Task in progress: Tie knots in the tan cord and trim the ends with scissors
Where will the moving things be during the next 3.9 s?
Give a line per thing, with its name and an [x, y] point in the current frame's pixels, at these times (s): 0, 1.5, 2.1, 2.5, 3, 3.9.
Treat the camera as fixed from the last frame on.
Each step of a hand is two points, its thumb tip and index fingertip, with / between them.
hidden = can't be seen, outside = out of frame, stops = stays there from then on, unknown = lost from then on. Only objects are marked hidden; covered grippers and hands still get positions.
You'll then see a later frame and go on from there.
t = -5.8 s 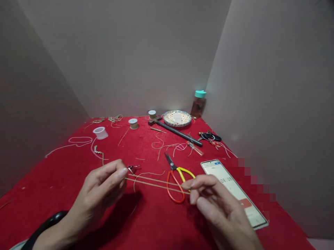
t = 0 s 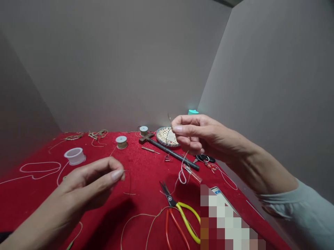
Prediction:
short tan cord: [170, 129] [187, 155] [184, 145] [232, 148] [221, 146] [156, 166]
thin white string: [183, 170] [109, 203] [138, 195] [137, 180] [189, 126] hidden
right hand: [171, 128]/[178, 134] [189, 137]/[190, 145] [187, 140]/[193, 146] [224, 127]/[227, 131] [214, 127]/[212, 130] [172, 161]/[173, 167]

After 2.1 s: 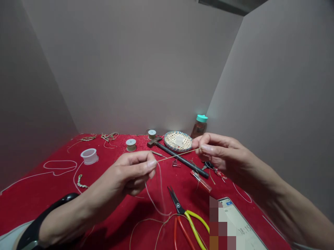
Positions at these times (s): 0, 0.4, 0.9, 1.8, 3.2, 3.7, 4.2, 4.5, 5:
long tan cord: [161, 223] [161, 223] [161, 223] [161, 223] [157, 209] [163, 196] [160, 194] [155, 184] [154, 198]
short tan cord: [197, 151] [248, 157] [234, 153] [167, 169] [162, 183] stops
thin white string: [152, 198] [148, 182] [199, 131] hidden hidden hidden hidden hidden hidden
left hand: [159, 164]/[145, 178] [160, 152]/[152, 162] [197, 122]/[196, 118] [144, 165]/[138, 173] [147, 223]/[144, 234] [152, 220]/[149, 232] [157, 226]/[153, 242] [141, 209]/[137, 227] [144, 216]/[137, 238]
right hand: [200, 146]/[206, 152] [238, 135]/[242, 139] [226, 133]/[223, 137] [182, 167]/[183, 172] outside [180, 213]/[181, 218] [176, 208]/[179, 210] [157, 236]/[161, 236] [158, 230]/[155, 228]

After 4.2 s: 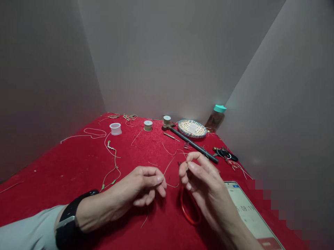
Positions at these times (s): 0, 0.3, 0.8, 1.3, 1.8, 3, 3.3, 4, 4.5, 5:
long tan cord: [171, 161] [168, 153] [166, 162] [164, 176] [172, 172] [165, 179] [165, 177] [163, 173] [166, 179] [165, 182]
left hand: [168, 176]/[164, 186] [159, 159]/[155, 170] [161, 163]/[155, 176] [165, 172]/[158, 186] [165, 172]/[162, 185] [166, 178]/[161, 190] [165, 174]/[160, 185] [160, 166]/[153, 177] [166, 173]/[158, 182] [168, 178]/[160, 190]
right hand: [187, 162]/[189, 165] [170, 176]/[172, 180] [171, 172]/[168, 174] [162, 176]/[164, 182] [181, 166]/[184, 172] [169, 173]/[168, 183] [174, 173]/[171, 179] [166, 179]/[169, 180] [178, 165]/[170, 169] [171, 179]/[169, 181]

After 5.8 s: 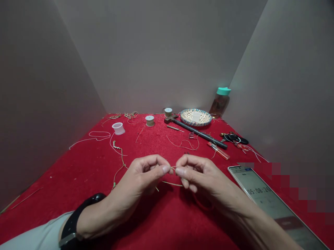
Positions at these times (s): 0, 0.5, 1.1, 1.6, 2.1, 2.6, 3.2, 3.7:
long tan cord: [173, 169] [173, 171] [176, 169] [174, 171] [178, 168] [183, 177] [176, 174] [175, 168]
left hand: [174, 165]/[168, 175] [174, 168]/[171, 178] [174, 169]/[170, 178] [173, 172]/[169, 180] [173, 167]/[170, 175] [172, 165]/[175, 164] [177, 174]/[174, 179] [172, 171]/[170, 176]
right hand: [173, 168]/[178, 175] [179, 157]/[177, 164] [178, 158]/[178, 152] [175, 167]/[177, 176] [183, 161]/[186, 169] [184, 163]/[187, 173] [177, 164]/[179, 177] [179, 158]/[179, 168]

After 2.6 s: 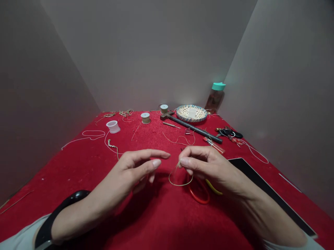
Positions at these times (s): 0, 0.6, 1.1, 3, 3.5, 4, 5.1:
long tan cord: [177, 172] [171, 170] [169, 164] hidden hidden [170, 170] [171, 167]
left hand: [166, 162]/[170, 160] [172, 169]/[169, 175] [167, 167]/[165, 172] [174, 178]/[169, 185] [169, 180]/[171, 184] [168, 171]/[170, 177] [170, 165]/[171, 175]
right hand: [178, 159]/[182, 168] [172, 160]/[175, 172] [174, 154]/[174, 164] unknown

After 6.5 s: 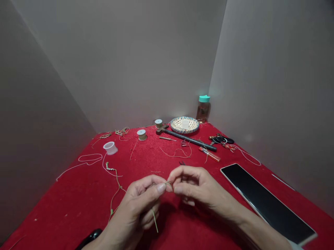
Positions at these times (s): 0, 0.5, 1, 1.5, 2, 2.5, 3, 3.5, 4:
long tan cord: [168, 185] [170, 185] [167, 180] [168, 182] [171, 181] [170, 178] [166, 176] [167, 178] [164, 179]
left hand: [168, 181]/[169, 192] [169, 188]/[167, 198] [163, 183]/[166, 187] [165, 187]/[165, 192] [168, 188]/[168, 194] [164, 181]/[168, 182] [160, 181]/[160, 184] [158, 178]/[160, 179] [160, 179]/[164, 182]
right hand: [170, 185]/[168, 184] [173, 179]/[176, 187] [172, 183]/[167, 172] [172, 175]/[169, 179] [175, 168]/[176, 179] [175, 174]/[172, 167] [166, 185]/[170, 197] [170, 187]/[171, 201] [165, 192]/[171, 197]

